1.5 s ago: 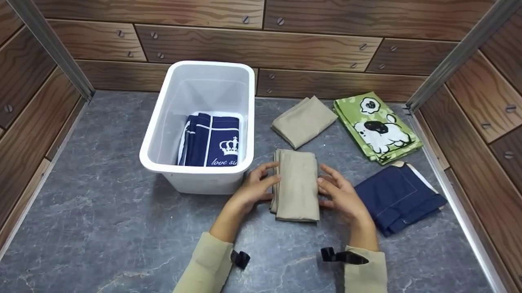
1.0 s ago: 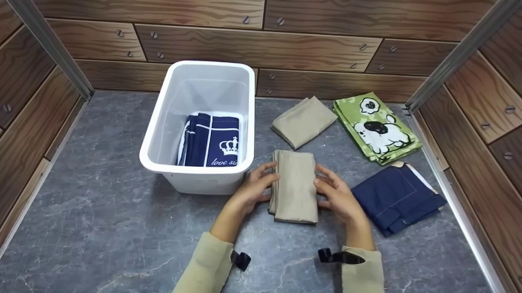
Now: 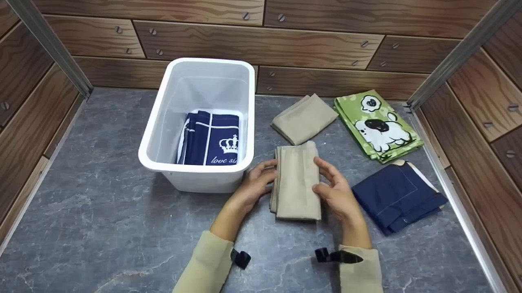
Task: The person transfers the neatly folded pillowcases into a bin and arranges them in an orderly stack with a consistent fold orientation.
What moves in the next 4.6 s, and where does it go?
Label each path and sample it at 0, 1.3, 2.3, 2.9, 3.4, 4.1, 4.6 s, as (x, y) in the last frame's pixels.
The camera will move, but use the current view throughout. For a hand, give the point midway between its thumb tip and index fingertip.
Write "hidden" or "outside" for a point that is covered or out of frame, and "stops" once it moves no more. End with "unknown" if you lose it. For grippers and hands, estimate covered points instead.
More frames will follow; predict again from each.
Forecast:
left hand: (285, 170) (283, 165) (285, 167) (290, 168) (293, 173) (288, 167) (295, 179)

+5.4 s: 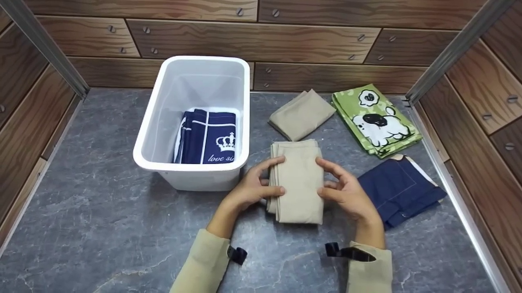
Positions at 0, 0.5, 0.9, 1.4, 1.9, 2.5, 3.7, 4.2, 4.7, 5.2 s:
folded beige pillowcase: (297, 182) (299, 181) (307, 179) (314, 169) (309, 157) (291, 138) (247, 119) (231, 117) (218, 113) (208, 112)
left hand: (290, 178) (294, 178) (301, 175) (306, 165) (300, 151) (281, 135) (238, 116) (224, 113) (212, 109) (203, 109)
right hand: (323, 179) (328, 179) (335, 176) (344, 167) (342, 152) (326, 133) (280, 113) (264, 111) (251, 108) (240, 107)

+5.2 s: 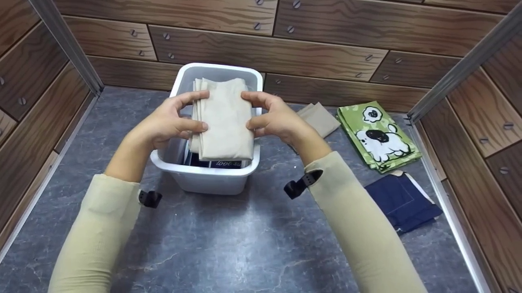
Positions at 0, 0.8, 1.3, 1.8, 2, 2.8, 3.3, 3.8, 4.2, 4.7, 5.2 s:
folded beige pillowcase: (223, 119) (218, 115) (219, 115) (218, 116) (217, 117) (215, 117) (209, 140) stops
left hand: (218, 116) (215, 113) (216, 114) (217, 115) (218, 116) (216, 115) (212, 112) (211, 112) (232, 115) (276, 139) (320, 184)
right hand: (253, 116) (248, 113) (247, 114) (244, 115) (244, 116) (241, 117) (245, 116) (251, 116) (273, 123) (315, 144) (348, 165)

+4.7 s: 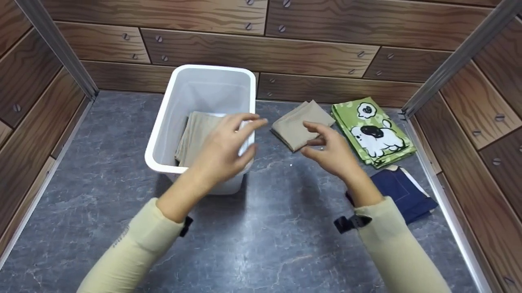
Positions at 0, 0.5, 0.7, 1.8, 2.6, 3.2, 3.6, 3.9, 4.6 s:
folded plain navy pillowcase: (396, 195) (396, 195) (396, 195) (391, 198) (391, 199) (386, 201) (380, 202) (373, 203) (355, 198)
left hand: (269, 138) (314, 181) (323, 197) (354, 206) (364, 221) (355, 224) (349, 228) (343, 230) (331, 232)
right hand: (309, 141) (342, 161) (355, 173) (385, 206) (377, 211) (371, 215) (364, 218) (359, 220) (344, 218)

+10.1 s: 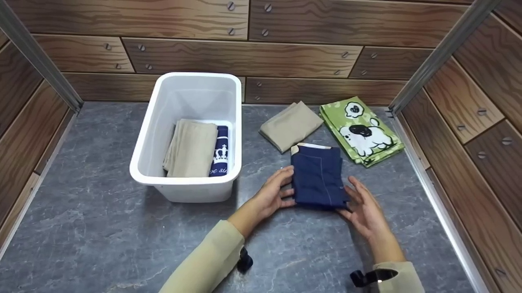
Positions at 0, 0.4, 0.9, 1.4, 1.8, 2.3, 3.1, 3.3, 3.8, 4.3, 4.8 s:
left hand: (300, 172) (300, 168) (300, 166) (303, 166) (303, 165) (303, 164) (299, 168) (301, 170) (303, 177) (304, 181) (306, 183)
right hand: (358, 183) (355, 182) (355, 180) (354, 177) (354, 176) (352, 175) (347, 180) (345, 183) (343, 186) (341, 188) (338, 190)

